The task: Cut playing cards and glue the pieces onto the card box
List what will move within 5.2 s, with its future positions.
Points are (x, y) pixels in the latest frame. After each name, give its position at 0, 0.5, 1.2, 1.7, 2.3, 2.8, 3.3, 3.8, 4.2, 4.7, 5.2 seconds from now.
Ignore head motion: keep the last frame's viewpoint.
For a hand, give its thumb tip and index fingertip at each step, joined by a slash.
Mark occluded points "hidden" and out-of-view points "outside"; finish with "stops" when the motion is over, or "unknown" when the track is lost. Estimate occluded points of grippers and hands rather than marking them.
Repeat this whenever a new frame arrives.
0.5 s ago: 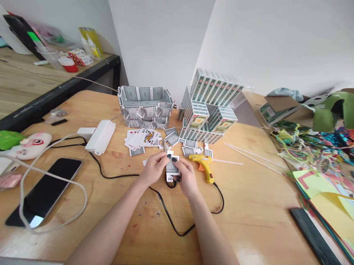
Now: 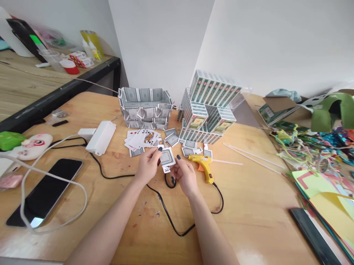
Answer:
folded ace of hearts card with tabs: (167, 158) (166, 152) (166, 152) (169, 151) (168, 150) (168, 152) (164, 152) (170, 156) (168, 157) (165, 148) (166, 147)
left hand: (161, 151)/(156, 161) (159, 148)/(157, 158) (167, 151)/(169, 146) (165, 153)/(168, 149) (164, 155)/(166, 149) (163, 153)/(164, 148) (160, 147)/(159, 150) (166, 151)/(164, 155) (162, 151)/(163, 151) (162, 149)/(160, 151) (159, 147)/(161, 148)
right hand: (177, 159)/(171, 167) (169, 162)/(166, 169) (173, 164)/(170, 168) (176, 158)/(173, 166) (175, 158)/(171, 166) (174, 158)/(170, 166) (172, 159)/(168, 166) (171, 159)/(172, 167) (173, 160)/(176, 167) (201, 161)/(203, 163) (199, 166)/(210, 165)

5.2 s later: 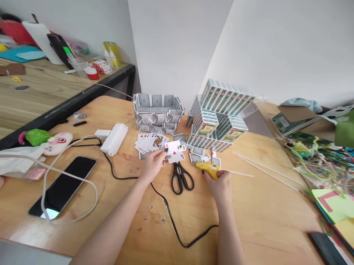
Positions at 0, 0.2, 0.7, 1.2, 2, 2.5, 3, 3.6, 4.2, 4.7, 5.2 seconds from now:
yellow hot glue gun: (210, 169) (208, 171) (223, 173) (205, 179) (203, 178) (203, 179) (202, 180) (200, 180) (203, 179) (204, 176) (196, 182)
left hand: (169, 152)/(170, 153) (169, 153)/(169, 152) (167, 152)/(167, 157) (174, 157)/(172, 162) (178, 161)/(177, 165) (179, 161)/(176, 167) (178, 161)/(177, 167) (178, 161)/(177, 166) (175, 156)/(172, 165) (175, 155)/(173, 165) (175, 156)/(175, 165)
right hand: (207, 173)/(218, 174) (206, 176)/(218, 175) (212, 172)/(213, 173) (194, 181)/(194, 184) (190, 180)/(191, 181) (190, 182)/(191, 181) (189, 181)/(190, 183) (190, 181)/(190, 181) (190, 182)/(192, 183) (191, 180)/(192, 181) (192, 182)/(191, 178)

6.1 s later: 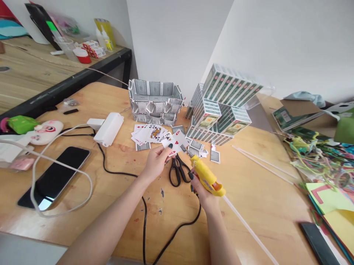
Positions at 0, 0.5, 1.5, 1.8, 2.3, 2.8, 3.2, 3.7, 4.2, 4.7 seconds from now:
folded ace of hearts card with tabs: (176, 144) (178, 144) (177, 144) (178, 145) (178, 145) (178, 146) (178, 146) (178, 145) (178, 146) (176, 161)
yellow hot glue gun: (207, 176) (196, 175) (190, 178) (191, 178) (190, 179) (190, 179) (190, 179) (196, 176) (207, 176) (221, 174)
left hand: (172, 148)/(167, 160) (174, 148)/(170, 159) (173, 148)/(169, 160) (172, 148)/(169, 159) (173, 148)/(168, 159) (173, 148)/(168, 159) (173, 148)/(169, 159) (173, 150)/(171, 160) (172, 151)/(172, 161) (170, 159)/(158, 164)
right hand: (192, 177)/(192, 178) (190, 175)/(189, 172) (188, 178)/(185, 171) (188, 178)/(185, 171) (188, 178)/(185, 171) (188, 179)/(185, 172) (188, 180)/(184, 173) (189, 177)/(187, 174) (194, 174)/(194, 173) (208, 175)/(208, 175)

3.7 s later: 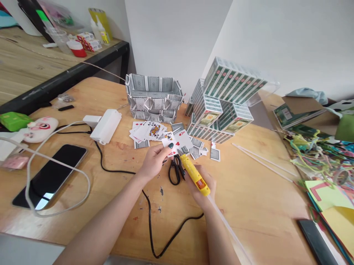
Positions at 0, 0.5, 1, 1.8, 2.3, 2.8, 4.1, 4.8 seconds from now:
folded ace of hearts card with tabs: (178, 144) (177, 144) (176, 160) (174, 166) stops
yellow hot glue gun: (195, 175) (206, 174) (222, 173) (202, 173) (204, 172) (204, 171) (201, 171) (200, 172)
left hand: (172, 148)/(170, 159) (171, 149)/(171, 160) (169, 157)/(157, 163) (169, 162)/(159, 165) stops
right hand: (188, 175)/(186, 172) (193, 172)/(194, 172) (207, 173)/(208, 174) (197, 179)/(201, 180) (198, 179)/(204, 179) (198, 178)/(203, 177) (196, 178)/(201, 178) (195, 179)/(200, 178)

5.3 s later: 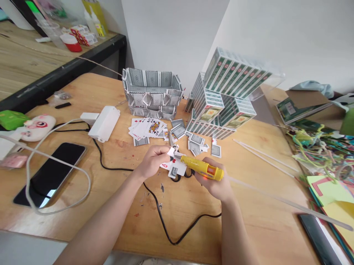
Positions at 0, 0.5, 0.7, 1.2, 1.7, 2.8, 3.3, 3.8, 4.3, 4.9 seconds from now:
folded ace of hearts card with tabs: (174, 163) (174, 162) (175, 162) (175, 162) (175, 162) (175, 159) (175, 158) (176, 157) (176, 157) (179, 145)
yellow hot glue gun: (202, 168) (205, 167) (205, 167) (206, 167) (205, 167) (200, 176) (198, 180) (198, 178) (198, 179) (221, 158)
left hand: (170, 159)/(159, 161) (170, 157)/(157, 160) (170, 158)/(158, 160) (171, 159)/(159, 162) (171, 158)/(159, 161) (171, 157)/(160, 160) (170, 155)/(160, 159) (170, 154)/(159, 159) (170, 154)/(161, 159) (172, 147)/(169, 153)
right hand: (196, 175)/(202, 175) (198, 175)/(204, 174) (199, 175)/(205, 174) (201, 174)/(209, 174) (201, 175)/(209, 175) (200, 184)/(207, 183) (201, 188)/(209, 186) (201, 186)/(208, 185) (200, 188)/(207, 187) (212, 160)/(216, 161)

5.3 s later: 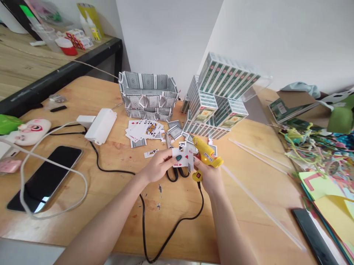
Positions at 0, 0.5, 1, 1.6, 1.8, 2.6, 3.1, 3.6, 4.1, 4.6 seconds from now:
folded ace of hearts card with tabs: (183, 157) (183, 160) (180, 159) (179, 155) (178, 153) (175, 153) (175, 153) (175, 154) (172, 149) (167, 144)
yellow hot glue gun: (206, 152) (204, 152) (204, 150) (206, 146) (205, 145) (200, 144) (198, 141) (199, 141) (201, 139) (225, 164)
left hand: (181, 159)/(185, 158) (178, 156)/(177, 167) (180, 157)/(173, 164) (184, 164)/(183, 163) (184, 164)/(183, 163) (183, 161)/(186, 155) (180, 159)/(183, 158) (182, 161)/(186, 156) (178, 156)/(179, 155) (174, 152)/(174, 151)
right hand: (192, 158)/(194, 156) (189, 158)/(194, 157) (187, 153)/(192, 151) (187, 150)/(193, 150) (185, 149)/(190, 150) (183, 148)/(189, 148) (182, 148)/(188, 146) (182, 149)/(187, 148) (190, 146)/(192, 143) (225, 162)/(218, 165)

